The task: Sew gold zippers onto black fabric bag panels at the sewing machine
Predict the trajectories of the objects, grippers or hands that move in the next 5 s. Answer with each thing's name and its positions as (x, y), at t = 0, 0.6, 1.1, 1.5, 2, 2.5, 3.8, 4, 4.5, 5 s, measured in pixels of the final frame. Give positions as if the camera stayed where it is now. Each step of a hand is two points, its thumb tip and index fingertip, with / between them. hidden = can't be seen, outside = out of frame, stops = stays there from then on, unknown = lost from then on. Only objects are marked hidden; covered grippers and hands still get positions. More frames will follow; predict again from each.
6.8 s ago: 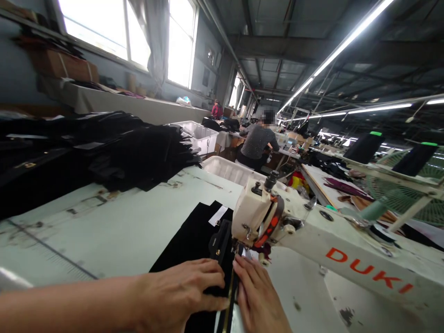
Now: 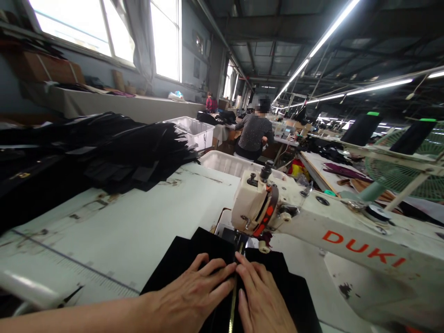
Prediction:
black fabric panel with leather strap: (283, 291) (277, 275) (279, 272) (279, 271) (280, 273) (284, 284) (286, 288) (284, 287) (286, 285) (280, 273)
gold zipper: (234, 301) (232, 279) (234, 273) (234, 273) (234, 276) (233, 289) (233, 299) (235, 287) (238, 259) (233, 277)
plain black fabric panel: (193, 273) (195, 257) (196, 252) (197, 251) (196, 253) (197, 260) (198, 264) (195, 260) (197, 258) (195, 254)
left hand: outside/(241, 284) (218, 311)/(239, 261) (219, 306)/(241, 255) (214, 308)/(238, 256) (220, 278)/(228, 262) (212, 265)/(233, 265) (223, 255)/(233, 262) (221, 255)/(232, 260) (225, 265)/(232, 272) (223, 285)/(236, 263)
right hand: (245, 289)/(234, 267) (244, 276)/(238, 259) (242, 279)/(236, 261) (243, 278)/(236, 261) (245, 279)/(235, 261) (249, 283)/(230, 264) (237, 276)/(229, 258) (224, 274)/(217, 256) (234, 284)/(226, 270) (239, 283)/(233, 265)

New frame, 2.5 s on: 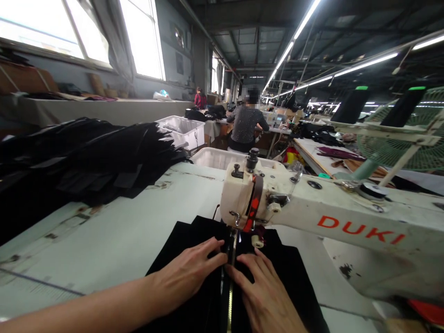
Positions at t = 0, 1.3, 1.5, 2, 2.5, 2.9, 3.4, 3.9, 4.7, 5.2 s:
black fabric panel with leather strap: (283, 276) (285, 280) (284, 279) (285, 278) (279, 264) (277, 263) (278, 260) (277, 262) (278, 256) (281, 280)
gold zipper: (231, 289) (232, 300) (232, 287) (233, 257) (230, 275) (230, 273) (231, 267) (231, 266) (231, 267) (233, 291)
plain black fabric panel: (191, 264) (190, 268) (186, 265) (189, 262) (189, 258) (188, 255) (188, 251) (189, 251) (192, 247) (184, 279)
left hand: (208, 267)/(230, 263) (217, 255)/(228, 261) (215, 255)/(227, 259) (220, 265)/(229, 271) (220, 286)/(233, 260) (221, 293)/(235, 257) (221, 294)/(235, 256) (223, 295)/(236, 256) (219, 282)/(235, 245) (226, 302)/(234, 257)
right hand: (248, 280)/(226, 263) (234, 274)/(224, 257) (221, 275)/(212, 257) (230, 285)/(221, 271) (238, 281)/(230, 263) (238, 279)/(232, 263) (237, 285)/(232, 265) (239, 283)/(231, 266) (242, 268)/(232, 252) (242, 278)/(232, 256)

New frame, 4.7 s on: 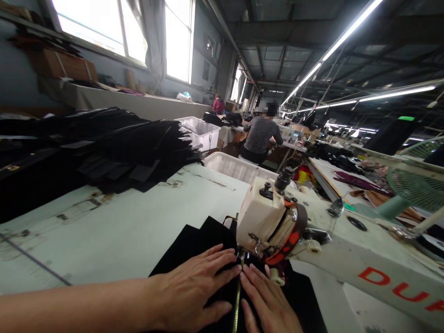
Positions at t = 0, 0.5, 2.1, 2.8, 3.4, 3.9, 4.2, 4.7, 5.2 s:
black fabric panel with leather strap: (291, 294) (295, 328) outside outside outside outside outside outside outside
gold zipper: (238, 296) (239, 330) outside (235, 321) (244, 318) outside outside outside (239, 330)
plain black fabric panel: (198, 261) (185, 299) (178, 318) (166, 316) (170, 311) (166, 332) (167, 332) (173, 323) (174, 312)
left hand: (223, 312)/(244, 269) outside/(241, 284) outside outside outside outside outside outside outside
right hand: (247, 299)/(239, 276) (248, 314)/(239, 282) outside outside outside outside outside outside outside

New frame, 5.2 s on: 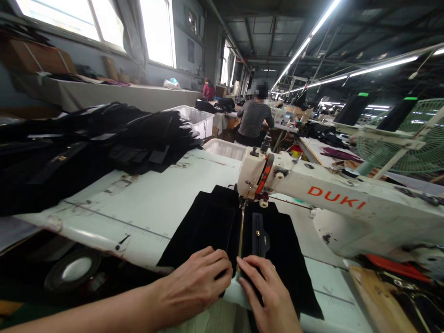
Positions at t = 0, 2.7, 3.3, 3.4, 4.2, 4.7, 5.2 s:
black fabric panel with leather strap: (276, 252) (273, 220) (276, 215) stops
gold zipper: (241, 231) (241, 209) (241, 204) (241, 205) (242, 208) (242, 204) (241, 209)
plain black fabric panel: (203, 229) (214, 200) (216, 190) stops
left hand: (225, 282)/(233, 280) (229, 227)/(239, 232) (232, 214)/(242, 217) (232, 214)/(241, 217) (227, 214)/(242, 215) (229, 215)/(241, 217) (228, 215)/(241, 218)
right hand: (246, 277)/(238, 260) (246, 228)/(238, 228) (247, 214)/(240, 212) (247, 213)/(242, 212) (250, 214)/(241, 213) (251, 218)/(240, 211) (247, 216)/(249, 209)

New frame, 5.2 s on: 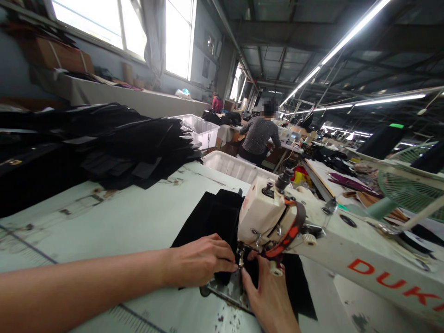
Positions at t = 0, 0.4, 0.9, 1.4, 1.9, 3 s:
black fabric panel with leather strap: (290, 276) (289, 276) (290, 275) (291, 272) (290, 270) (291, 267)
left hand: (222, 269)/(239, 275) (221, 268)/(240, 277) (217, 266)/(241, 279) (218, 267)/(242, 276) (227, 266)/(242, 273) (233, 270)/(242, 275)
right hand: (248, 267)/(250, 255) (253, 261)/(247, 250) (255, 254)/(248, 248) (262, 283)/(243, 265) (249, 268)/(238, 261) (249, 261)/(240, 258)

